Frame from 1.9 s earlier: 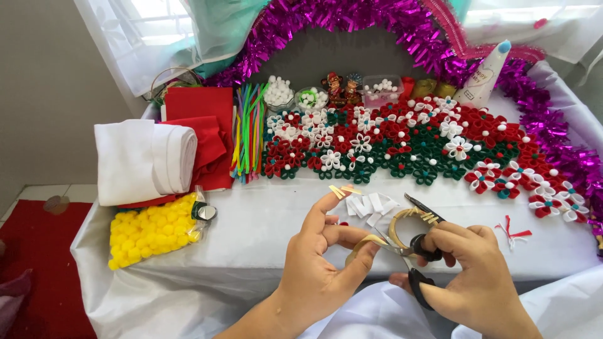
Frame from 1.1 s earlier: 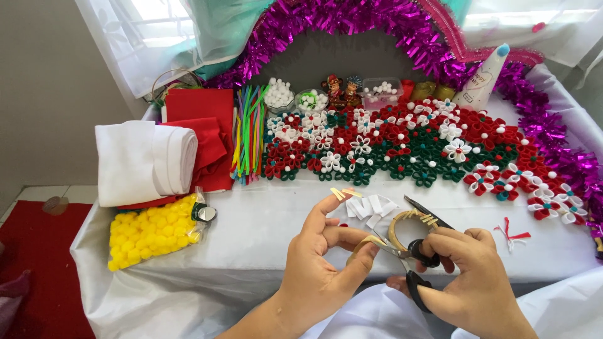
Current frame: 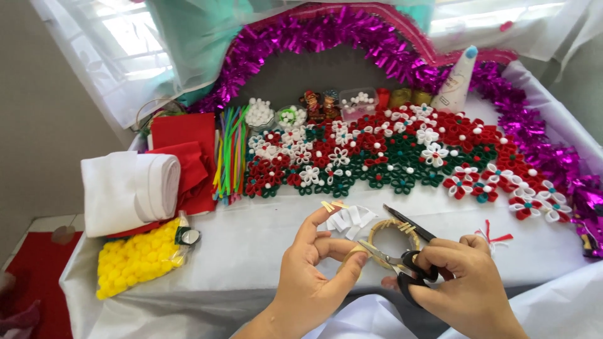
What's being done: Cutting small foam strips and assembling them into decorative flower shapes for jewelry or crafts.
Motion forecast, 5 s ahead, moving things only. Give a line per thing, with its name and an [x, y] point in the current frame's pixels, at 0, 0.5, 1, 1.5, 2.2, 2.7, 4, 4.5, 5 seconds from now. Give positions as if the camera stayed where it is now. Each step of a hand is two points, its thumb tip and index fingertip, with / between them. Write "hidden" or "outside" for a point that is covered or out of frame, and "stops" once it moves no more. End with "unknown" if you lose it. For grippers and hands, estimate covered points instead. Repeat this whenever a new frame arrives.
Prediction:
black-handled scissors: [399, 265] [409, 272] [411, 267] [400, 268] [397, 300] [399, 272] [391, 272] [403, 271] [392, 277]
strip of beige masking tape: [360, 250] [382, 263] [383, 260] [372, 263] [346, 278] [347, 260] [342, 260] [346, 269] [350, 272]
left hand: [363, 257]/[338, 209] [391, 268]/[382, 215] [384, 264]/[392, 224] [372, 265]/[382, 226] [362, 279]/[367, 235] [347, 267]/[324, 210] [348, 263]/[323, 210] [353, 271]/[331, 218] [354, 273]/[359, 232]
right hand: [389, 285]/[434, 284] [392, 298]/[447, 292] [393, 289]/[445, 289] [385, 296]/[434, 296] [412, 329]/outside [385, 303]/[411, 282] [379, 297]/[422, 291] [389, 296]/[439, 295] [378, 303]/[431, 299]

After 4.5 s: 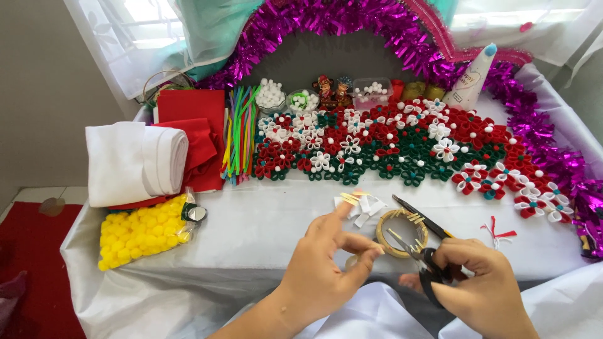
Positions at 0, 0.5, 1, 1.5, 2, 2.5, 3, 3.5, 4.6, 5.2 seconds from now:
black-handled scissors: [418, 258] [408, 263] [412, 278] [421, 309] [406, 252] [401, 257] [400, 256] [403, 259] [405, 264] [407, 294]
strip of beige masking tape: [367, 252] [374, 254] [373, 260] [362, 264] [361, 242] [360, 241] [367, 245] [366, 245] [372, 255] [373, 255]
left hand: [375, 254]/[353, 202] [376, 256]/[387, 216] [377, 261]/[392, 228] [378, 263]/[387, 217] [366, 244]/[339, 189] [365, 246]/[339, 191] [368, 251]/[347, 196] [372, 252]/[350, 195] [374, 257]/[386, 218] [378, 265]/[396, 238]
right hand: [402, 281]/[454, 282] [391, 288]/[447, 286] [396, 302]/[430, 305] [405, 329]/[418, 321] [391, 276]/[420, 260] [386, 284]/[420, 270] [388, 283]/[426, 272] [393, 285]/[435, 278] [386, 289]/[438, 286] [422, 325]/[420, 320]

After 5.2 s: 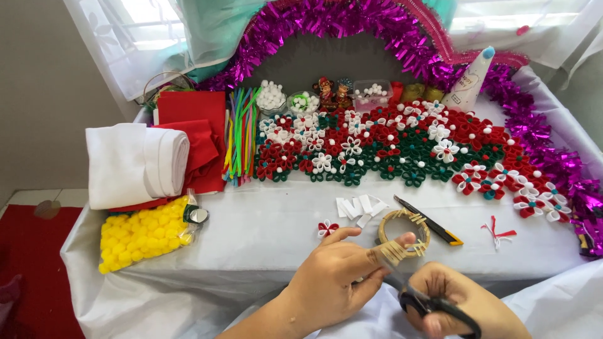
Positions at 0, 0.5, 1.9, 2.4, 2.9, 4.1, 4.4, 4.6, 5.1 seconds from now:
black-handled scissors: [411, 295] [416, 264] [410, 259] [410, 261] [410, 263] [408, 267] [407, 289] [413, 290] [424, 289]
strip of beige masking tape: [378, 256] [379, 255] [379, 248] [378, 247] [370, 247] [382, 257] [378, 258] [375, 259] [367, 261]
left hand: [383, 267]/[402, 239] [385, 260]/[366, 211] [383, 254]/[363, 212] [383, 253]/[364, 212] [375, 252]/[357, 213] [386, 261]/[398, 220] [391, 266]/[407, 234] [391, 269]/[409, 237] [380, 261]/[386, 218]
right hand: [428, 326]/[424, 321] [406, 293]/[435, 272] [402, 287]/[431, 272] [402, 289]/[441, 282] [405, 288]/[452, 282] [394, 294]/[451, 290] [402, 314]/[417, 310] [431, 315]/[436, 325] [415, 327]/[441, 318]

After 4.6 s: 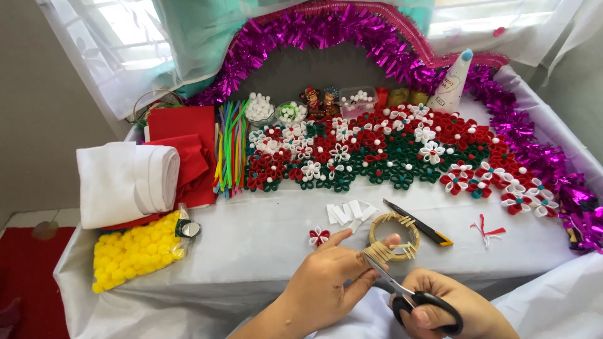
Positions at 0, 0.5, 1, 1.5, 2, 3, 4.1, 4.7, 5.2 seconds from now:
black-handled scissors: [401, 292] [410, 290] [390, 301] [389, 300] [397, 322] [404, 272] [404, 280] [403, 277] [446, 266]
strip of beige masking tape: [359, 263] [351, 265] [356, 268] [360, 271] [364, 274] [357, 259] [366, 270] [365, 267] [356, 265]
left hand: [377, 272]/[390, 239] [365, 265]/[367, 223] [360, 272]/[387, 258] [363, 271]/[385, 253] [367, 277]/[372, 238] [356, 261]/[326, 203] [368, 267]/[339, 211] [366, 263]/[339, 209] [360, 258]/[333, 209]
right hand: [418, 316]/[426, 326] [402, 328]/[429, 319] [405, 336]/[403, 312] [414, 325]/[399, 318] [438, 331]/[398, 332] [397, 301]/[426, 287] [393, 312]/[431, 299] [394, 306]/[440, 296] [433, 280]/[474, 289]

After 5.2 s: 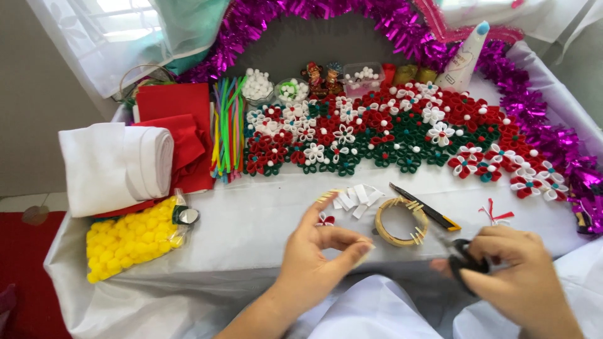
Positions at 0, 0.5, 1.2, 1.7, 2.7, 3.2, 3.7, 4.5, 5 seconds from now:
black-handled scissors: [456, 252] [454, 257] [451, 260] [448, 259] [410, 267] [425, 258] [413, 273] [388, 279] [376, 277]
strip of beige masking tape: [365, 252] [275, 225] [272, 226] [273, 227] [354, 268] [367, 267] [345, 272] [339, 260] [337, 255]
left hand: [369, 246]/[339, 194] [273, 216]/[260, 199] [270, 217]/[259, 203] [271, 217]/[261, 204] [364, 273]/[340, 248] [362, 284]/[348, 258] [365, 276]/[336, 234] [350, 258]/[336, 214] [346, 253]/[332, 205]
right hand: [442, 266]/[486, 275] [442, 271]/[493, 273] [439, 276]/[484, 273] [460, 259]/[473, 285] [376, 275]/[405, 254] [382, 264]/[417, 244] [374, 280]/[406, 255] [367, 303]/[394, 283] [358, 304]/[393, 297]

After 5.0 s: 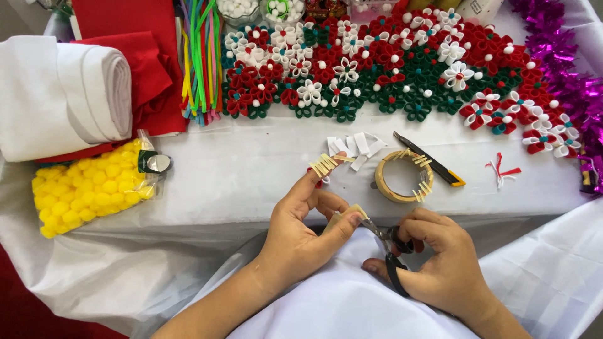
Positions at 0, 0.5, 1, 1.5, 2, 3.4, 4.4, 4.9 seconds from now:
black-handled scissors: [384, 237] [385, 238] [387, 239] [396, 241] [389, 228] [458, 218] [399, 244] [399, 245]
strip of beige masking tape: [347, 216] [345, 221] [345, 220] [347, 219] [278, 198] [243, 199] [371, 234] [364, 233]
roll of masking tape: [404, 176] [404, 176] [404, 176] [404, 176] [406, 173] [422, 176] stops
left hand: [358, 214]/[342, 155] [361, 221]/[348, 158] [362, 220]/[347, 157] [359, 219]/[344, 160] [284, 185]/[259, 146] [240, 187]/[230, 163] [380, 238]/[361, 191] [377, 238]/[361, 190]
right hand: [362, 266]/[401, 258] [363, 264]/[408, 259] [366, 264]/[415, 261] [374, 255]/[425, 254] [380, 233]/[406, 239] [471, 215]/[475, 239] [380, 276]/[425, 259] [381, 274]/[425, 262]

